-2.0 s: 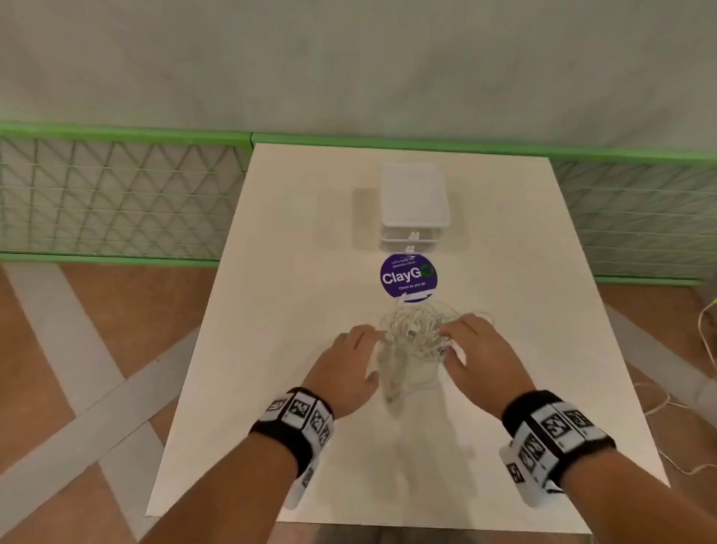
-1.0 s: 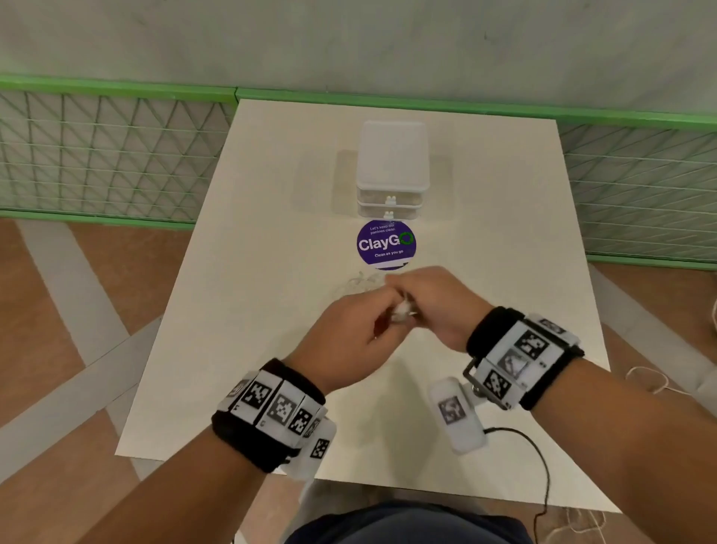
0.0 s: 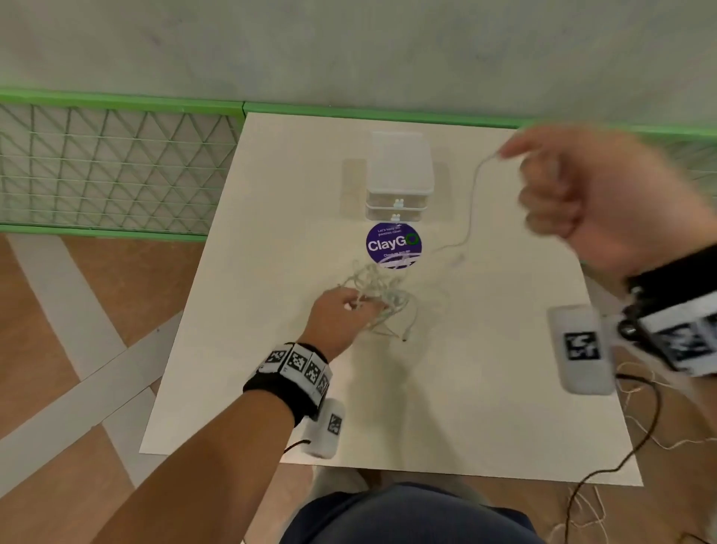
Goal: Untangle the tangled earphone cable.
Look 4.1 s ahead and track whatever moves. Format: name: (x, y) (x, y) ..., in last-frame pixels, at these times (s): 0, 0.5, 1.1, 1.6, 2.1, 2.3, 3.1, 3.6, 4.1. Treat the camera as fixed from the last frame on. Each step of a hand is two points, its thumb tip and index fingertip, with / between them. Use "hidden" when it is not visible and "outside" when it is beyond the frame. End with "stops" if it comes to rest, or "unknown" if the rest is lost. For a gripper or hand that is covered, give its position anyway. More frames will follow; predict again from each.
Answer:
white earphone cable bundle: (381, 296) (388, 299) (394, 288) (374, 300) (410, 312) (409, 302) (408, 290) (471, 241) (396, 264)
left hand: (384, 300)/(372, 314) (373, 308)/(368, 264) (327, 301)/(336, 290) (384, 285)/(376, 265) (337, 290)/(302, 312) (320, 294)/(273, 312) (399, 312)/(392, 278) (319, 324)/(311, 334) (402, 243)/(400, 259)
right hand: (526, 138)/(513, 150) (381, 308)/(397, 298) (436, 283)/(447, 274) (376, 309)/(371, 287) (484, 289)/(481, 295) (505, 291)/(497, 282) (444, 313)/(419, 281) (579, 95)/(589, 111) (407, 187)/(400, 205)

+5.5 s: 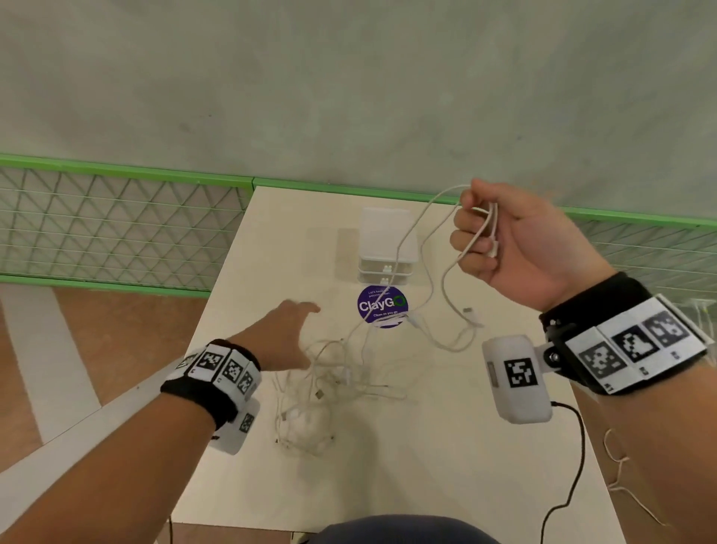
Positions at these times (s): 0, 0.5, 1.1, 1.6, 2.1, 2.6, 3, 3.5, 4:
white earphone cable bundle: (364, 342) (403, 324) (354, 364) (350, 372) (376, 366) (374, 363) (373, 365) (339, 343) (314, 403)
left hand: (312, 366)/(314, 313) (404, 380)/(382, 382) (270, 346)/(264, 346) (366, 303)/(371, 303) (411, 324)/(430, 300) (361, 324)/(375, 337) (379, 316)/(386, 315) (328, 347)/(336, 341) (299, 344)/(292, 359)
right hand: (475, 183)/(478, 205) (471, 175)/(473, 195) (541, 226)/(554, 232) (391, 282)/(382, 313) (405, 257)/(428, 305) (556, 182)/(541, 176) (380, 317)/(412, 335) (481, 183)/(492, 223) (571, 114)/(561, 160)

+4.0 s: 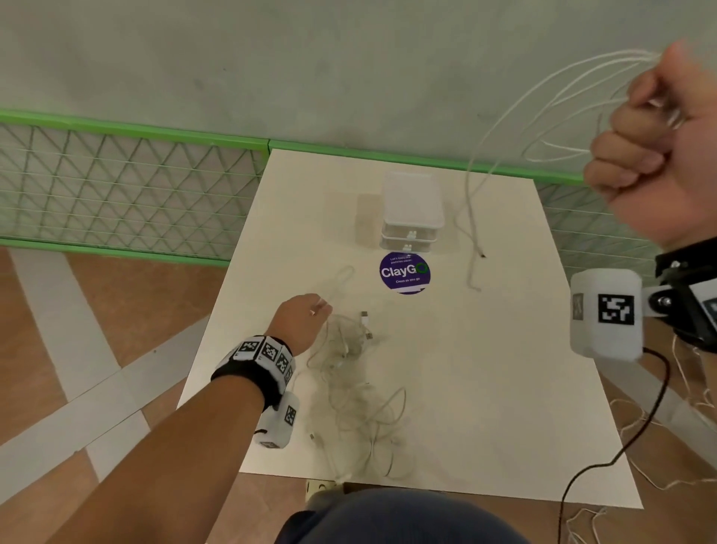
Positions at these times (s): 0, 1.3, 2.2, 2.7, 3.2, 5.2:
white earphone cable bundle: (353, 359) (364, 353) (382, 360) (409, 314) (426, 288) hidden
left hand: (327, 306)/(320, 321) (322, 342)/(294, 329) (388, 282)/(397, 297) (360, 259)/(342, 241) (439, 246)/(420, 268) unknown
right hand: (663, 46)/(647, 99) (465, 277)/(483, 306) (396, 288)/(400, 314) (502, 186)/(511, 221) (554, 104)/(593, 159) unknown

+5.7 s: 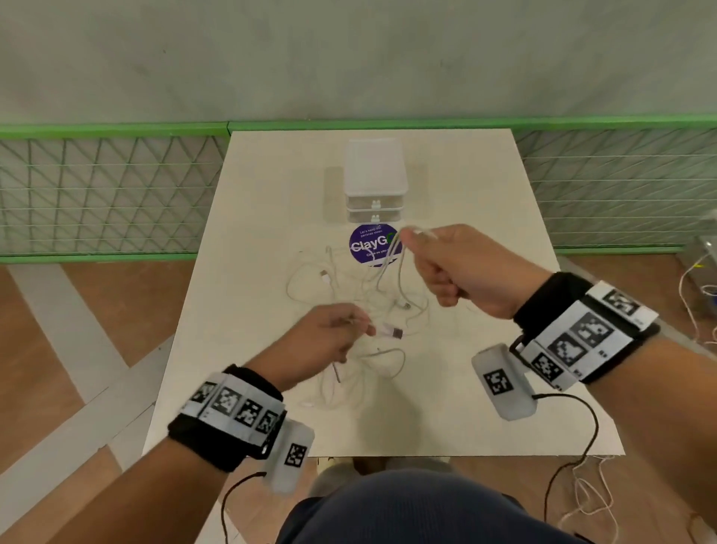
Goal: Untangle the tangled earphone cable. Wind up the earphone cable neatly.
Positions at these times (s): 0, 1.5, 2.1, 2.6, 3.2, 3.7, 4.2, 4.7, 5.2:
white earphone cable bundle: (370, 314) hidden hidden hidden hidden (358, 292) (331, 303) (338, 304) (351, 316)

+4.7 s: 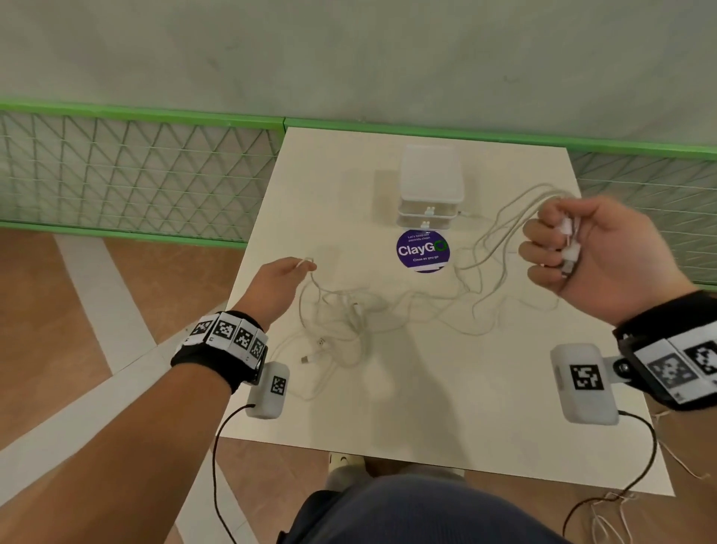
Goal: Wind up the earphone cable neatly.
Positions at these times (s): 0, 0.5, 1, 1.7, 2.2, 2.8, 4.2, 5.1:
white earphone cable bundle: (403, 305) (406, 318) (418, 308) (449, 278) (432, 276) (450, 270) (529, 278) (434, 270)
left hand: (309, 262)/(318, 269) (313, 357)/(320, 347) (344, 359)/(346, 355) (440, 269)/(425, 296) (433, 286)/(428, 296) (431, 303)/(430, 233) (506, 319)/(478, 335) (391, 143)/(352, 187)
right hand: (557, 206)/(569, 223) (507, 254)/(509, 275) (487, 280)/(521, 309) (421, 249)/(423, 275) (423, 246)/(401, 270) (414, 236)/(440, 263) (607, 171)/(604, 202) (407, 315)/(437, 336)

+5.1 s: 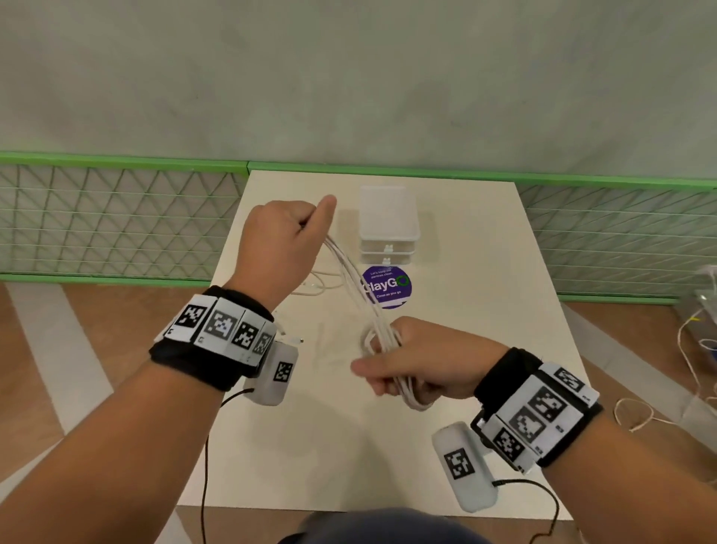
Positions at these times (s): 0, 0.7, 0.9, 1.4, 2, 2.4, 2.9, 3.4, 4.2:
white earphone cable bundle: (375, 320) (402, 321) (409, 321) (453, 320) (427, 365) (439, 356) (407, 329) (366, 326) (400, 322)
left hand: (328, 199)/(292, 242) (380, 330)/(360, 352) (388, 339)/(369, 357) (403, 372)/(372, 382) (412, 287)/(400, 290) (357, 276)/(335, 309) (292, 330)/(292, 311) (343, 329)/(332, 359) (362, 358)/(362, 378)
right hand: (350, 367)/(382, 386) (402, 270)/(387, 296) (378, 297)/(371, 311) (470, 248)/(482, 272) (403, 396)/(420, 405) (415, 360)/(427, 373) (386, 311)/(413, 347) (349, 295)/(356, 327) (392, 288)/(378, 297)

